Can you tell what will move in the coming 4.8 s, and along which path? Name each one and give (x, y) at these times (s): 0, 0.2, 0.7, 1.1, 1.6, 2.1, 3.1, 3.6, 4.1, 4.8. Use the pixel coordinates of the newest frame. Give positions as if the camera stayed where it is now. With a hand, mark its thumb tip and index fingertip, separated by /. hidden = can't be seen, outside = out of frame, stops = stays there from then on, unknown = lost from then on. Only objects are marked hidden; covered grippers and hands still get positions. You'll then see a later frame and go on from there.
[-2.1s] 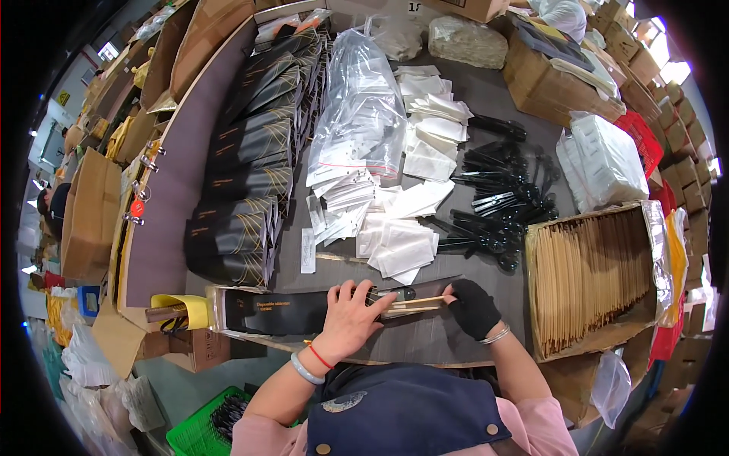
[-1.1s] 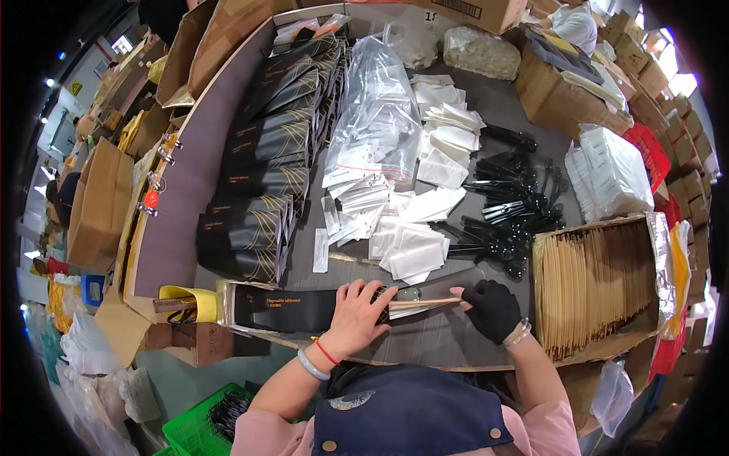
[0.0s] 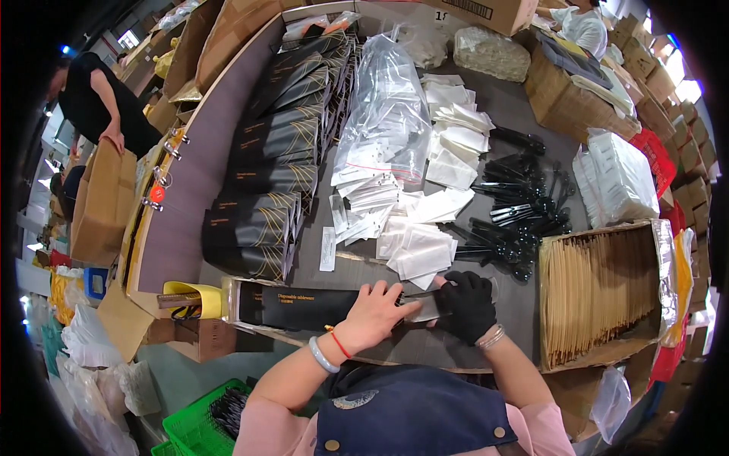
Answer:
curved metal loading guide: (431, 306) (450, 302) (447, 313) (408, 317) (412, 311) (412, 311) (412, 311) (412, 311) (429, 305) (441, 308)
black and gold tableware sleeve: (323, 309) (320, 306) (243, 248) (243, 248) (243, 248) (243, 248) (243, 248) (243, 248) (243, 248) hidden
black and gold tableware sleeve: hidden hidden (301, 309) (302, 307) (305, 306) (305, 306) (307, 307) (305, 309) (325, 309) (241, 249)
pair of wooden chopsticks: hidden hidden hidden hidden hidden (609, 270) (430, 293) (406, 318) hidden hidden
black plastic spoon: hidden hidden hidden hidden hidden hidden (418, 306) (399, 305) hidden hidden
white toothpick packet: (328, 249) (328, 249) (328, 249) (328, 249) (326, 239) (353, 264) (414, 316) hidden hidden hidden
left hand: (392, 323)/(415, 305) (383, 319)/(395, 311) (370, 313)/(343, 278) (371, 313)/(345, 278) (328, 254)/(320, 255) (407, 278)/(408, 259) (390, 341)/(399, 313) (368, 335)/(368, 296) (391, 326)/(407, 294) (372, 315)/(342, 278)
right hand: (428, 325)/(436, 291) (447, 324)/(459, 289) (441, 334)/(453, 300) (398, 336)/(410, 305) (580, 307)/(592, 303) (585, 300)/(594, 293) (445, 319)/(453, 299) (440, 321)/(428, 307) (404, 330)/(408, 314) (442, 329)/(456, 295)

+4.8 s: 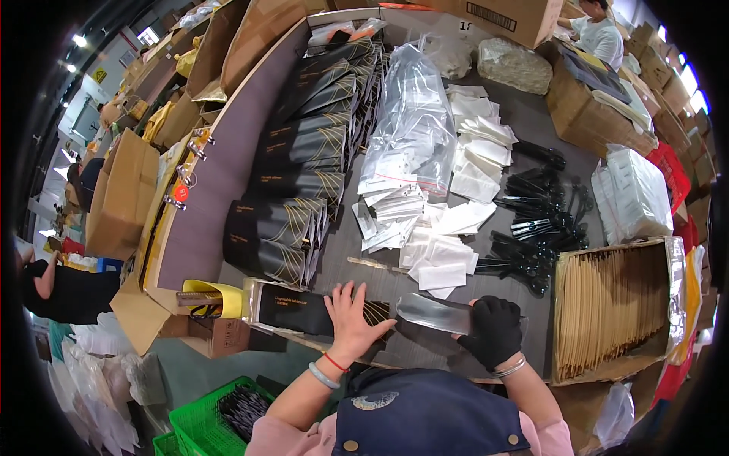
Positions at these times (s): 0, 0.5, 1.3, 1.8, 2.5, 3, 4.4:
curved metal loading guide: (458, 318) (409, 321) (439, 322) stops
black and gold tableware sleeve: (321, 313) (323, 311) (323, 312) (323, 312) (323, 312) (323, 312) (343, 314)
pair of wooden chopsticks: hidden hidden hidden hidden (545, 292) (500, 247) (420, 326)
white toothpick packet: hidden hidden (385, 257) hidden hidden (438, 300) hidden
folded white napkin: hidden hidden hidden (421, 248) (437, 275) (439, 299) hidden
left hand: (390, 322)/(363, 286) (388, 305)/(369, 271) (373, 265)/(371, 262) (435, 288)/(437, 268) (436, 291)/(448, 271) (426, 312)/(436, 292) (401, 342)/(406, 305)
right hand: (458, 338)/(473, 306) (408, 340)/(416, 306) (596, 330)/(604, 325) (599, 326)/(601, 323) (538, 305)/(531, 305) (517, 279)/(526, 261) (442, 331)/(437, 319)

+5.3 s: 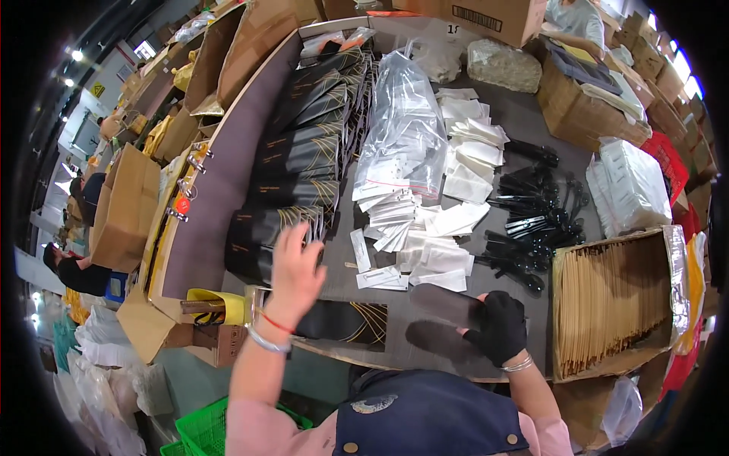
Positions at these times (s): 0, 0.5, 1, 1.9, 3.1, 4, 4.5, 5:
curved metal loading guide: (465, 309) (439, 329) (431, 324) (431, 324) (431, 324) (431, 324) (450, 315) (472, 317)
black and gold tableware sleeve: (326, 320) (320, 319) (321, 319) (321, 319) (323, 320) (350, 319) (307, 300) (273, 243)
pair of wooden chopsticks: hidden hidden hidden (519, 248) (461, 315) (432, 326) hidden hidden
black plastic spoon: hidden hidden hidden hidden (440, 322) (425, 316) hidden hidden
white toothpick packet: (378, 276) (378, 276) (383, 278) (432, 310) (419, 333) hidden hidden hidden
folded white napkin: hidden hidden hidden (436, 310) (419, 333) hidden hidden hidden
left hand: (334, 275)/(331, 261) (390, 326)/(362, 288) (376, 283)/(373, 275) (421, 320)/(418, 306) (396, 356)/(404, 326) (407, 342)/(413, 306) (363, 315)/(372, 310) (324, 267)/(293, 215)
right hand: (463, 333)/(480, 302) (438, 348)/(449, 317) (552, 305)/(567, 291) (537, 278)/(540, 268) (477, 323)/(476, 312) (450, 328)/(453, 323) (457, 339)/(469, 312) (468, 337)/(488, 310)

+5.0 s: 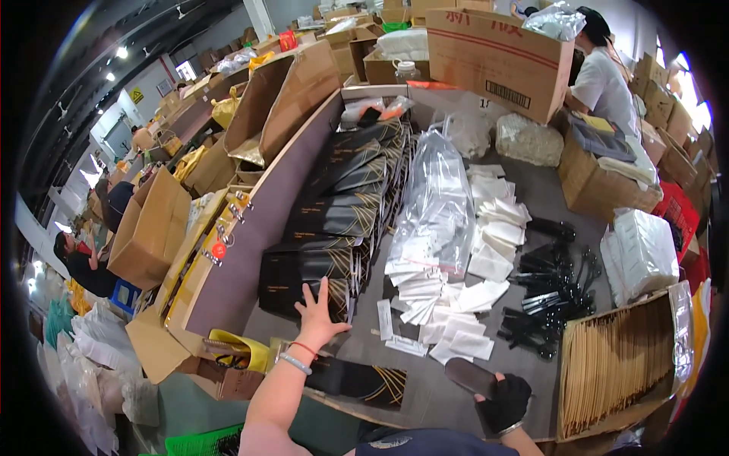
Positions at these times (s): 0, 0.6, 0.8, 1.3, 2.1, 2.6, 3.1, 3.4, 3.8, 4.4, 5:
curved metal loading guide: (485, 383) (483, 380) (479, 379) hidden hidden (468, 380) hidden hidden hidden hidden hidden
black and gold tableware sleeve: (301, 299) (334, 231) (321, 247) hidden hidden hidden hidden hidden hidden hidden hidden
black and gold tableware sleeve: (353, 381) (353, 381) (353, 381) (344, 370) (347, 369) (328, 382) (339, 371) (335, 372) (333, 374) (331, 376) (337, 380)
row of black tableware sleeves: (342, 211) (353, 177) (339, 186) (330, 225) stops
left hand: (349, 328)/(324, 276) (374, 259)/(354, 214) (365, 282)/(354, 240) (404, 398)/(423, 374) (420, 381)/(417, 357) (407, 383)/(388, 358) (422, 380)/(401, 350) (422, 381)/(402, 353) (423, 383)/(404, 356) (419, 386)/(412, 362) (414, 345)/(408, 318)
right hand: (479, 401)/(500, 377) (482, 395)/(500, 376) (479, 393)/(495, 373) (473, 384)/(489, 376) (456, 389)/(471, 377) (474, 398)/(491, 382) (471, 398)/(486, 387) (470, 398)/(484, 385) (439, 393)/(448, 381) (460, 375)/(467, 360) (470, 393)/(475, 379)

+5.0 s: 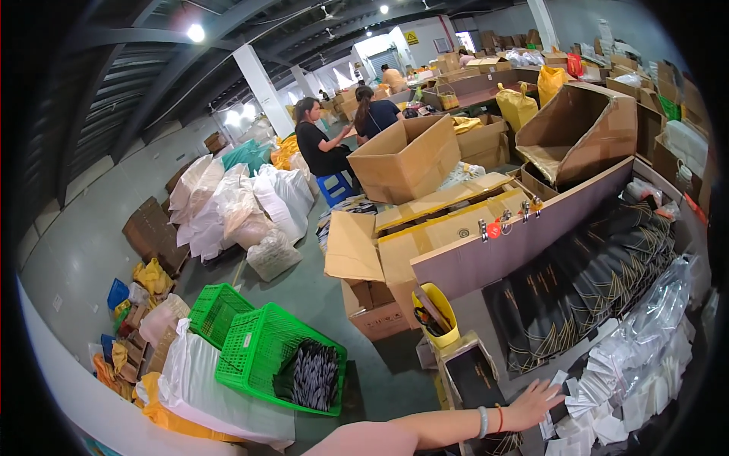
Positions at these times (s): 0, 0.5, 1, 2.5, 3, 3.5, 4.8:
white toothpick packet: (556, 384) (547, 390) (550, 389) (240, 179) hidden hidden (307, 159)
left hand: (541, 422)/(561, 399) (545, 387)/(553, 374) (545, 391)/(544, 382) (249, 192)/(228, 170) (215, 223)/(188, 197) (207, 201)/(200, 185) (298, 174)/(298, 152)

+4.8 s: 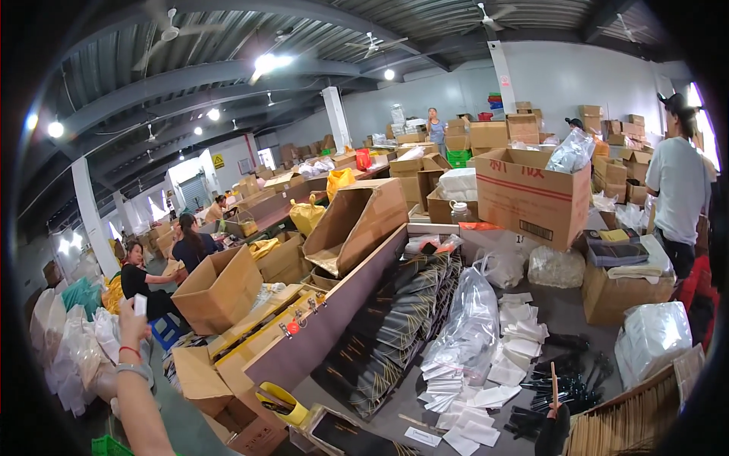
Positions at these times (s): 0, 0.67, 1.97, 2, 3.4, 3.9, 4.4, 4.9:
black and gold tableware sleeve: (359, 441) (359, 441) (359, 441) (359, 441) (368, 440) (370, 450) (387, 453) (363, 401)
pair of wooden chopsticks: (555, 388) (562, 424) (520, 417) (519, 418) outside outside hidden hidden
white toothpick packet: (140, 306) (394, 410) outside outside outside hidden hidden hidden
left hand: (136, 319)/(132, 299) (385, 417)/(388, 411) outside outside outside/(416, 450) outside outside (399, 427)/(399, 423)
right hand: (545, 416)/(555, 404) (546, 441)/(544, 443) (532, 441)/(539, 433) (532, 440)/(539, 432) outside outside outside outside

